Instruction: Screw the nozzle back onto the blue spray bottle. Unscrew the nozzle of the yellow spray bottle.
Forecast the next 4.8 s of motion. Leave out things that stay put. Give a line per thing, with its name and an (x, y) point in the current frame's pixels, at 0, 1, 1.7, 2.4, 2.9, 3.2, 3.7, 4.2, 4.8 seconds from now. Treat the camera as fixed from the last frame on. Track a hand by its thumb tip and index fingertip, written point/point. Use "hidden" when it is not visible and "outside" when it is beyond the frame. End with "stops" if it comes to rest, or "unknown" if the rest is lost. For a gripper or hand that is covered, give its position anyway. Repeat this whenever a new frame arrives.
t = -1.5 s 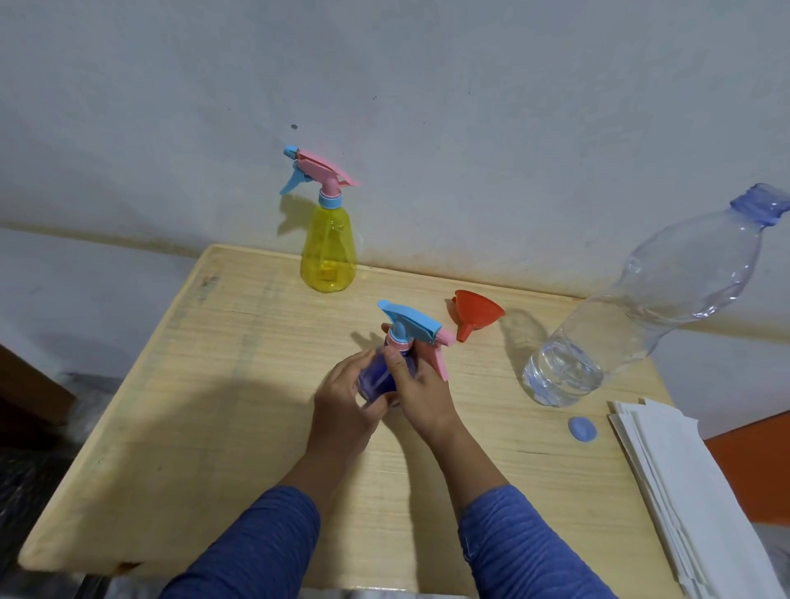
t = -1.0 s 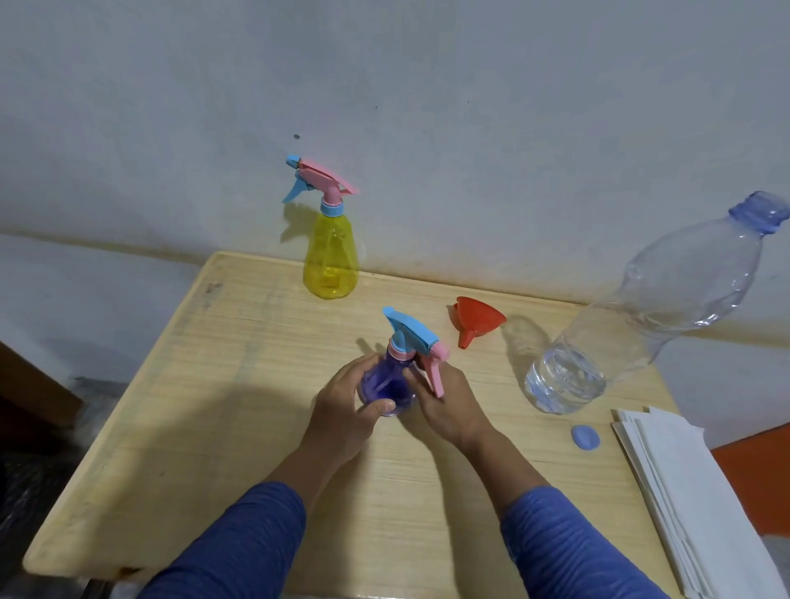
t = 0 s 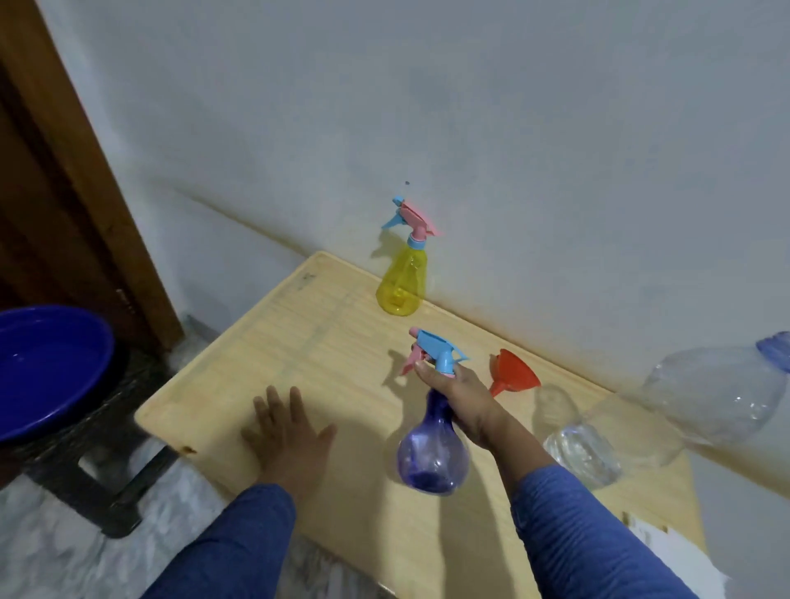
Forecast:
purple-blue spray bottle: (434, 438) (449, 469) (435, 434) (434, 378) (448, 327) (451, 311) (462, 314) stops
left hand: (333, 417)/(291, 384) (328, 424)/(290, 395) (332, 420)/(290, 396) (439, 421)/(431, 369) (453, 364)/(448, 319) (453, 348)/(447, 302) (464, 345)/(455, 304) (439, 341)/(423, 321) (386, 295)/(378, 272)
right hand: (412, 363)/(405, 354) (402, 391)/(393, 377) (436, 375)/(437, 358) (449, 335)/(452, 328) (446, 316)/(456, 310) (450, 301)/(459, 292) (460, 310)/(474, 296) (463, 333)/(475, 334) (405, 293)/(431, 285)

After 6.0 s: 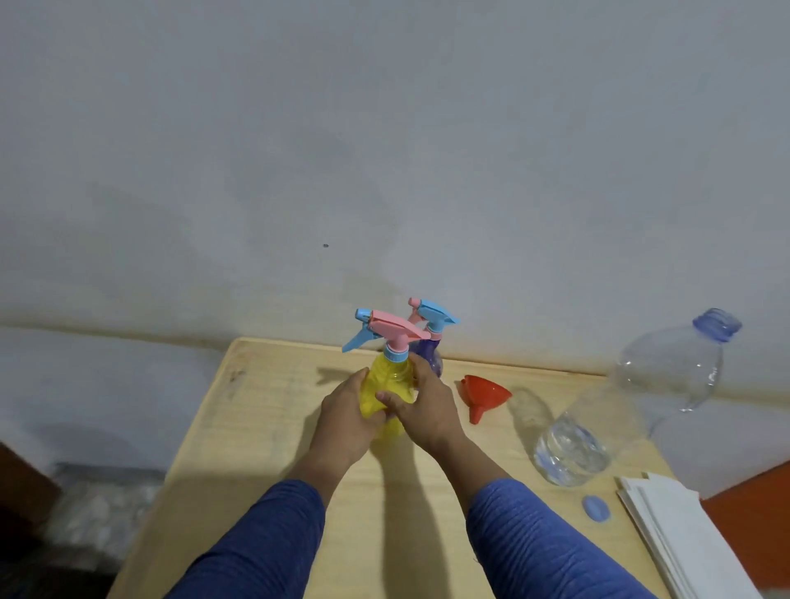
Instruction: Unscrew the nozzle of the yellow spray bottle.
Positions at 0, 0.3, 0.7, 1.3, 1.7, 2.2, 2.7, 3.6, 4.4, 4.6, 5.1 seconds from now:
yellow spray bottle: (388, 387) (422, 437) (427, 450) (415, 448) (417, 453) (421, 450) (421, 454) (430, 447) stops
pink spray nozzle with blue trigger: (390, 330) (431, 381) (443, 397) (445, 407) (454, 408) (455, 407) (454, 407) (414, 323) (491, 379) (502, 417) (490, 473)
left hand: (392, 407)/(384, 374) (433, 461)/(409, 410) (447, 470)/(424, 423) (446, 467)/(424, 434) (449, 473)/(421, 427) stops
right hand: (378, 393)/(394, 356) (418, 447)/(432, 403) (433, 436)/(450, 402) (435, 422)/(441, 395) (435, 436)/(450, 398) (445, 428)/(445, 403) (443, 432)/(451, 391) (417, 352)/(424, 327) (488, 394)/(488, 406) (505, 433)/(506, 436) (498, 481)/(513, 482)

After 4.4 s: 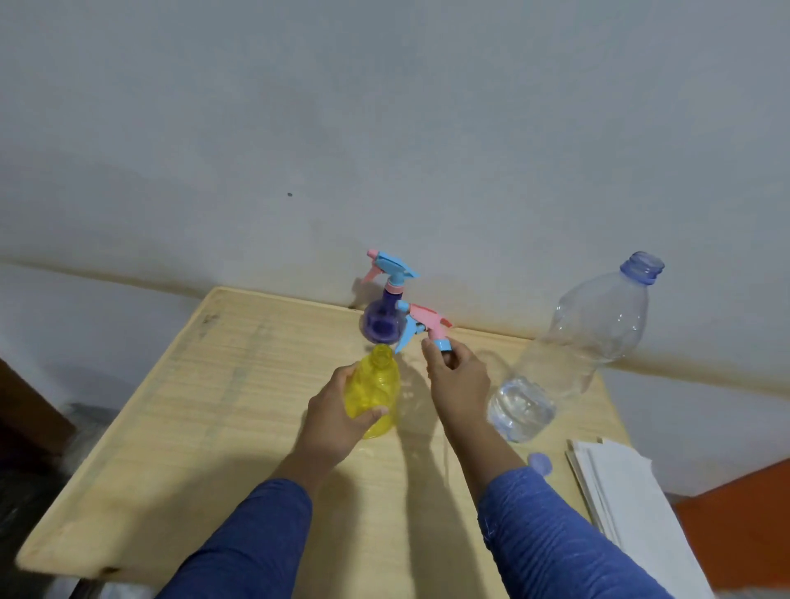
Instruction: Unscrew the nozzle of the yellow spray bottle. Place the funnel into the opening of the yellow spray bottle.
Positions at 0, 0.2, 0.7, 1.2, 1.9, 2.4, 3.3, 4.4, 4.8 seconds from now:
pink spray nozzle with blue trigger: (427, 321) (442, 363) (433, 420) stops
red funnel: (447, 351) (447, 351) (447, 351) (446, 351) (424, 294) (388, 324) (385, 335) stops
large clear plastic water bottle: (576, 347) (576, 347) (576, 347) (576, 347) (576, 347) (576, 347) (571, 353) (543, 339) (560, 330)
right hand: (426, 337)/(427, 350) (445, 379)/(450, 385) (441, 428)/(459, 433) (451, 348)/(475, 327) (445, 312)/(440, 304) (415, 338)/(411, 328) (527, 363)/(597, 360) (519, 366)/(504, 292) (532, 352)/(506, 286)

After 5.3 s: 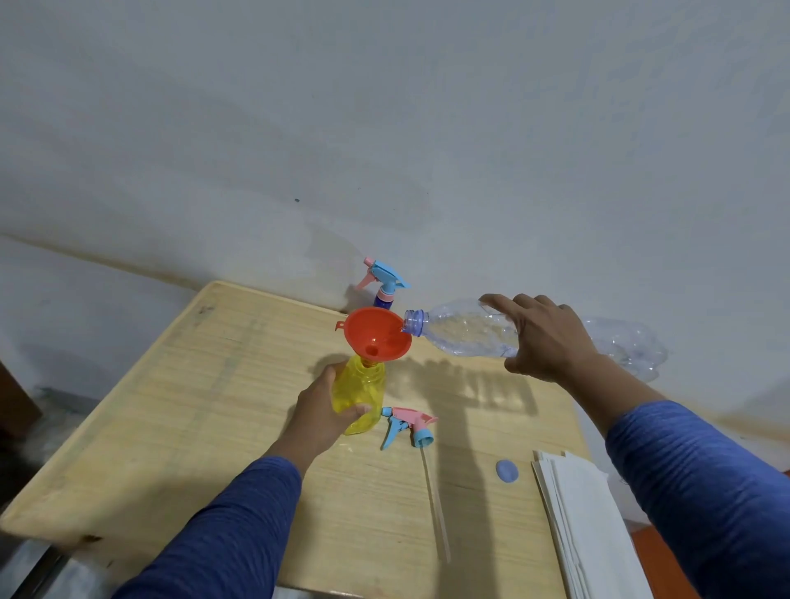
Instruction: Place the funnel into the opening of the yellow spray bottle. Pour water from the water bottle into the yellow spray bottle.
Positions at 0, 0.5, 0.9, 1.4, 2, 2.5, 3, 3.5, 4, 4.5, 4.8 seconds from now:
red funnel: (377, 335) (377, 335) (377, 335) (377, 335) (377, 335) (377, 335) (377, 335) (373, 328) (420, 318) (420, 370) (417, 376)
large clear plastic water bottle: (533, 336) (536, 335) (536, 337) (504, 349) (541, 360) stops
right hand: (506, 350)/(483, 293) (508, 346)/(483, 290) (506, 348)/(484, 293) (488, 368)/(499, 307) (506, 351)/(569, 333) (536, 364)/(586, 370) (388, 367)/(388, 350) (393, 342)/(391, 331) (444, 322)/(436, 317) (437, 376)/(426, 374) (430, 384)/(431, 385)

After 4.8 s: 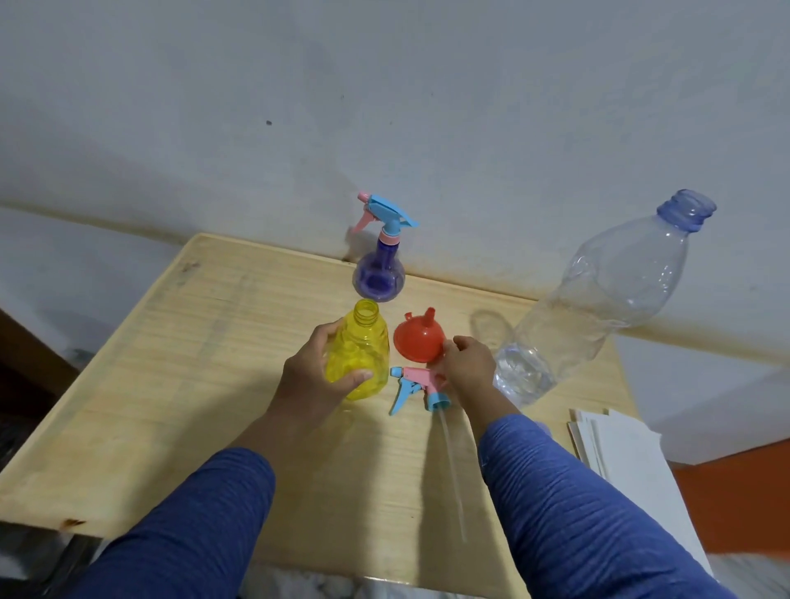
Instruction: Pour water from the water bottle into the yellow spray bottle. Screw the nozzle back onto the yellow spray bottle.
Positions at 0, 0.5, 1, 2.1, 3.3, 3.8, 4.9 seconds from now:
pink spray nozzle with blue trigger: (418, 379) (420, 383) (471, 187) (366, 288) (370, 279) (378, 284) (380, 283)
right hand: (447, 339)/(449, 340) (431, 397)/(445, 401) (466, 219)/(468, 225) (351, 310)/(355, 298) (356, 311)/(360, 284) (355, 312)/(365, 293) (360, 315)/(369, 298)

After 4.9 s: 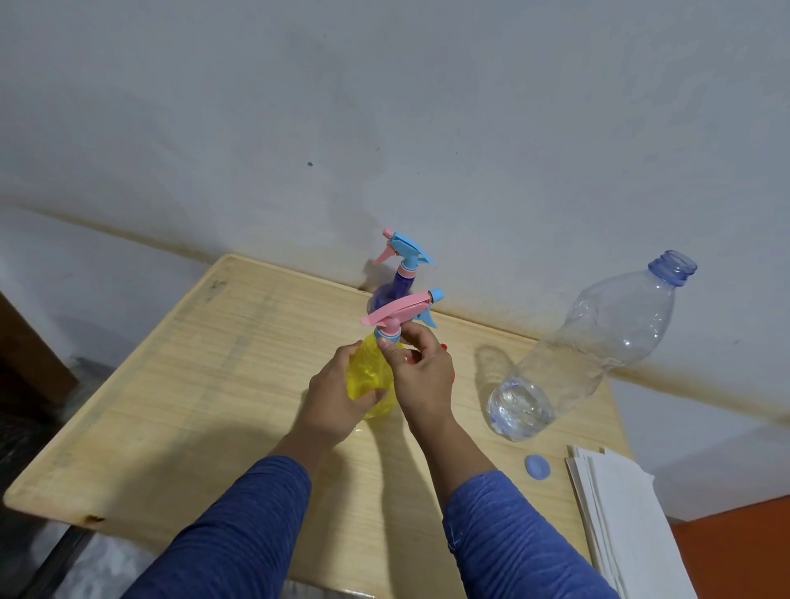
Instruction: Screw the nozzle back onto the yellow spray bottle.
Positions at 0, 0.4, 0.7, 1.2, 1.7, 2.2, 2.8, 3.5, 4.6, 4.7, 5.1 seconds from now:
yellow spray bottle: (370, 377) (375, 368) (374, 370) (363, 369) (397, 451) (430, 506) (438, 504) (386, 454) (326, 263) (323, 263) (319, 261)
pink spray nozzle with blue trigger: (401, 311) (401, 311) (400, 304) (417, 284) (394, 313) (373, 386) (388, 388) (385, 326) (337, 205) (333, 209) (328, 214)
left hand: (388, 389)/(365, 345) (378, 393)/(365, 344) (370, 404)/(362, 357) (384, 408)/(341, 338) (362, 484)/(295, 405) (317, 482)/(249, 433) (320, 487)/(247, 435) (397, 481)/(348, 394) (335, 295)/(317, 258) (333, 295)/(315, 256) (327, 285)/(309, 256)
right hand: (382, 339)/(390, 324) (352, 359)/(407, 334) (353, 354)/(389, 333) (352, 337)/(411, 276) (357, 350)/(362, 353) (364, 426)/(359, 423) (377, 429)/(372, 419) (357, 360)/(356, 354) (303, 252)/(331, 240) stops

